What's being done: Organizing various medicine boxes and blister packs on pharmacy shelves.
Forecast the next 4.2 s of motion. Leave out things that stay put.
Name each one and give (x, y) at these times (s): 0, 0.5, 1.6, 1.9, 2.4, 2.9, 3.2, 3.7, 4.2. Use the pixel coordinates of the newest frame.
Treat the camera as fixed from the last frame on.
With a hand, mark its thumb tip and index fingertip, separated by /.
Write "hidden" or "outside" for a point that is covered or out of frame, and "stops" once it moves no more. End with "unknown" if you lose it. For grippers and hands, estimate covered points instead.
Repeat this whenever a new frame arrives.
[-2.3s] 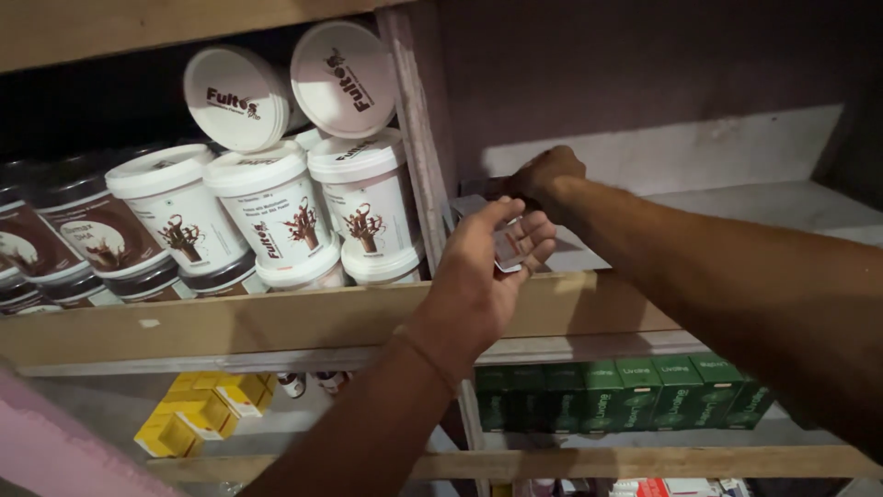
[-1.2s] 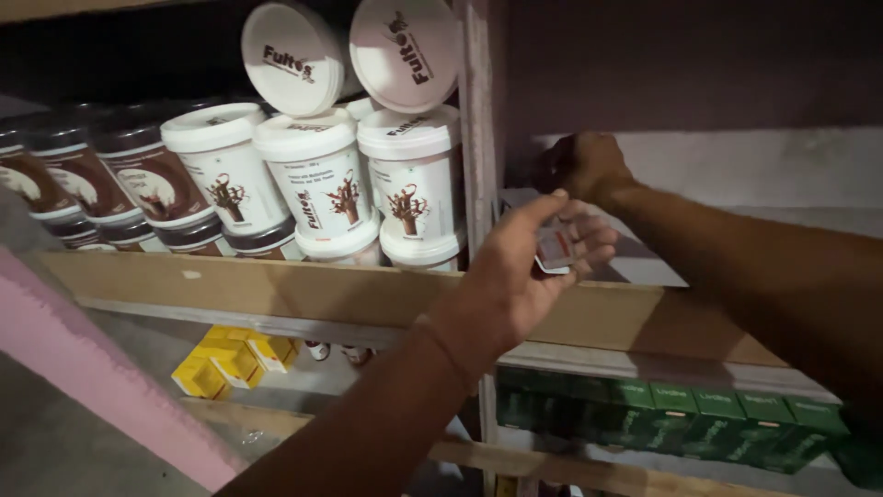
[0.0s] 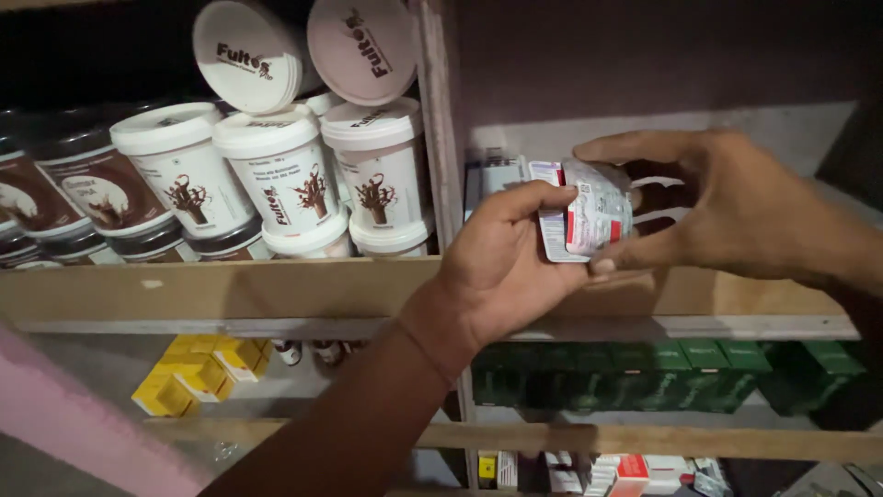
silver blister pack with red band: (597, 210) (658, 171) (515, 169) (500, 168) (489, 165) hidden hidden hidden hidden
short white strip with purple print and red marks: (552, 214) (564, 214) (528, 236) (517, 237) (531, 235) (521, 211) (528, 172) (573, 170) (566, 153)
left hand: (561, 188)/(606, 179) (566, 194)/(609, 190) (536, 192)/(550, 200) (521, 191)/(538, 201) (534, 189)/(554, 200) (495, 177)/(542, 172) (501, 152)/(536, 114) (602, 206)/(569, 163) (556, 187)/(561, 203)
right hand: (599, 278)/(584, 165) (694, 160)/(699, 141) (558, 159)/(554, 162) (531, 159)/(540, 164) (501, 172)/(505, 170) (542, 166)/(533, 164) (604, 158)/(591, 163) (633, 175)/(622, 168) (616, 162)/(613, 147)

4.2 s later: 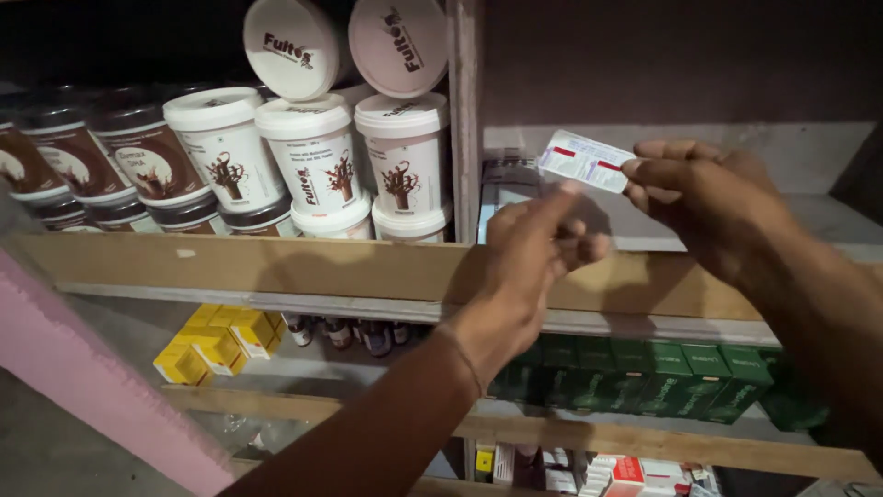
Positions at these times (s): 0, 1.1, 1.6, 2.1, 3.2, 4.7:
left hand: (579, 195)/(582, 210) (527, 203)/(548, 225) (671, 230)/(679, 274) outside outside outside
right hand: (638, 174)/(635, 158) (583, 164)/(579, 168) (799, 225)/(781, 236) outside outside outside

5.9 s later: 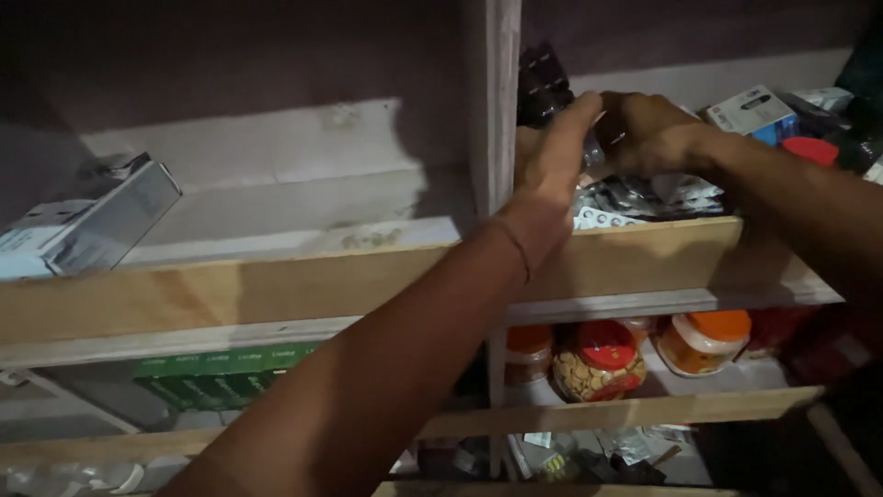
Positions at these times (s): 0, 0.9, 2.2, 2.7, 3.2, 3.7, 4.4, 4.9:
rubber-banded bundle of medicine strips: (596, 145) hidden (510, 182) (469, 188) (369, 155) (190, 162) (192, 144) (187, 138)
long silver strip with red marks: (544, 80) (544, 80) (616, 120) (662, 107) (531, 161) (393, 180) (288, 220) hidden
small white strip piece with red marks: hidden (731, 57) hidden hidden hidden hidden (296, 221) (296, 221)
left hand: (594, 98)/(595, 110) (597, 136)/(580, 155) (473, 167)/(545, 165) (429, 136)/(503, 140) (317, 95)/(395, 105) (122, 108)/(231, 120) (97, 132)/(174, 95) (103, 136)/(228, 100)
right hand: (603, 173)/(598, 121) (711, 99)/(750, 75) (604, 115)/(595, 125) (681, 105)/(652, 132) (520, 115)/(480, 151) (373, 185)/(410, 178) (263, 145)/(316, 137) (220, 220)/(290, 172)

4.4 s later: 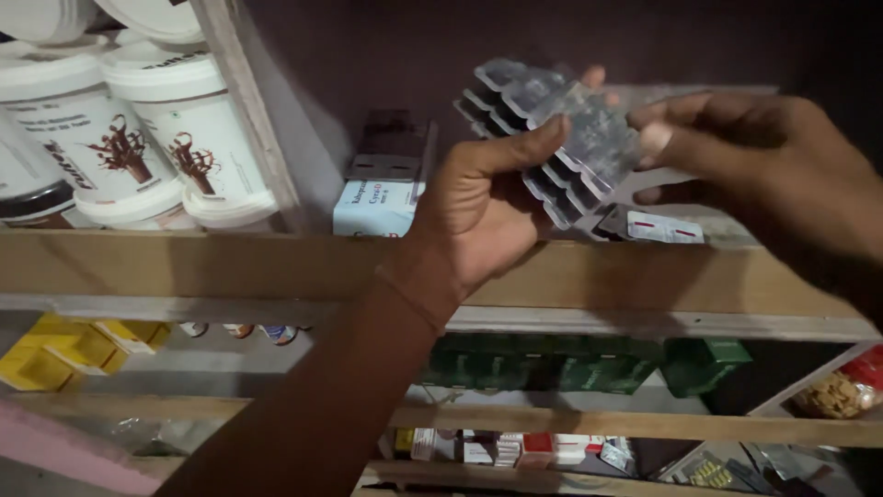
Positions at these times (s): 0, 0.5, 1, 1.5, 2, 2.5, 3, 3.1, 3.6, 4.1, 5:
rubber-banded bundle of medicine strips: (555, 138) (557, 131) (594, 146) (623, 142) (579, 143) (533, 169) (502, 176) (508, 161) hidden hidden hidden
long silver strip with red marks: (614, 224) hidden hidden hidden hidden hidden hidden hidden hidden (653, 232) (442, 167)
small white strip piece with red marks: (664, 229) (664, 229) (664, 229) hidden hidden hidden hidden hidden hidden hidden (548, 129)
left hand: (550, 124)/(589, 85) (567, 130)/(595, 92) (502, 76)/(586, 104) (630, 117)/(597, 88) (597, 156)/(539, 121) (528, 178)/(481, 151) (494, 190)/(488, 177) (495, 194)/(502, 186) (474, 199)/(493, 199) (485, 198)/(499, 196) (426, 163)/(457, 171)
right hand: (645, 145)/(646, 136) (601, 223)/(621, 172) (663, 136)/(655, 156) (655, 123)/(617, 152) (606, 132)/(595, 164) (548, 157)/(540, 171) (523, 166)/(536, 192) (522, 155)/(529, 170) (499, 180)/(500, 184) (670, 238)/(664, 208) (531, 155)/(558, 141)

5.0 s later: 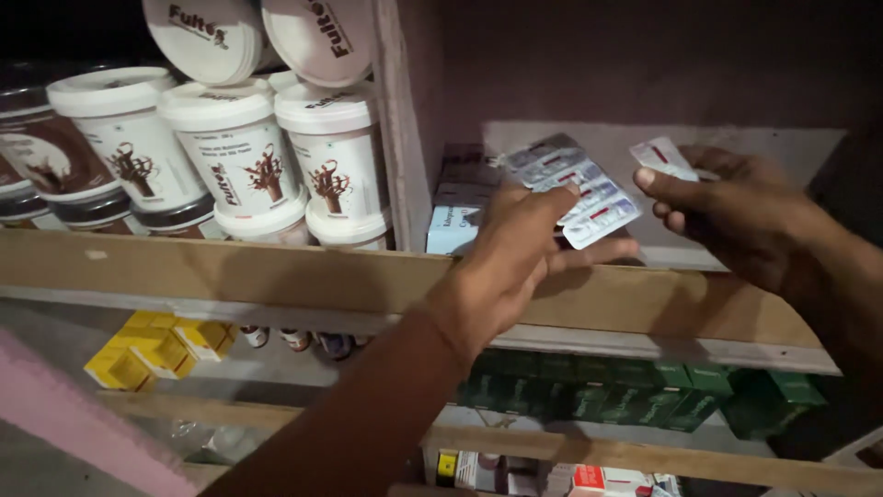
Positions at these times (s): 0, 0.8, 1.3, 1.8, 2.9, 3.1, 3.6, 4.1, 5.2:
long silver strip with red marks: (573, 191) (503, 209) (493, 201) (508, 211) (573, 174) (575, 176) (567, 198) hidden hidden
left hand: (571, 187)/(588, 195) (494, 187)/(512, 239) (511, 219)/(515, 237) (523, 231)/(524, 245) (563, 210)/(570, 194) (559, 210)/(568, 193) (547, 222)/(551, 206) (597, 221)/(620, 230) outside
right hand: (647, 182)/(664, 170) (553, 178)/(538, 182) (517, 188)/(497, 205) (504, 185)/(505, 194) (627, 189)/(611, 193) (627, 190)/(614, 196) (590, 176)/(585, 184) (657, 171)/(639, 169) outside

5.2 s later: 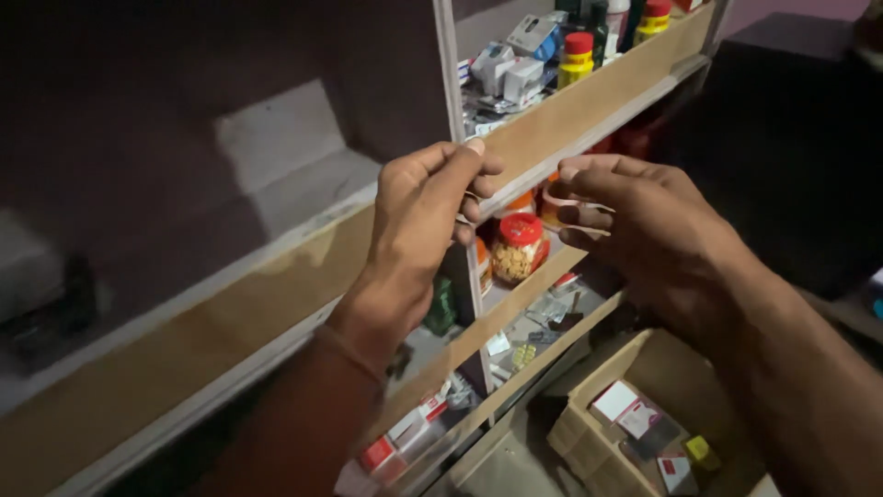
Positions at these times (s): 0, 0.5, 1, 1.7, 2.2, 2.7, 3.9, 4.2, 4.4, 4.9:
white medicine strip with red marks: hidden hidden hidden (497, 73) (525, 66) (535, 90) (70, 184) outside hidden hidden
pink blister pack with QR code: hidden hidden hidden hidden (529, 108) (529, 131) outside outside outside outside
blue-edged blister pack with QR code: hidden hidden hidden hidden (477, 81) (484, 98) hidden hidden hidden outside
left hand: (481, 146)/(502, 174) (514, 104)/(533, 124) (495, 114)/(504, 126) (474, 19)/(501, 27) (510, 67)/(519, 70) (537, 87)/(528, 88) outside outside outside outside
right hand: (569, 168)/(557, 181) (534, 69)/(526, 63) (459, 142)/(456, 137) (524, 92)/(520, 48) (545, 58)/(530, 73) (555, 98)/(543, 72) (142, 215)/(154, 152) outside outside outside

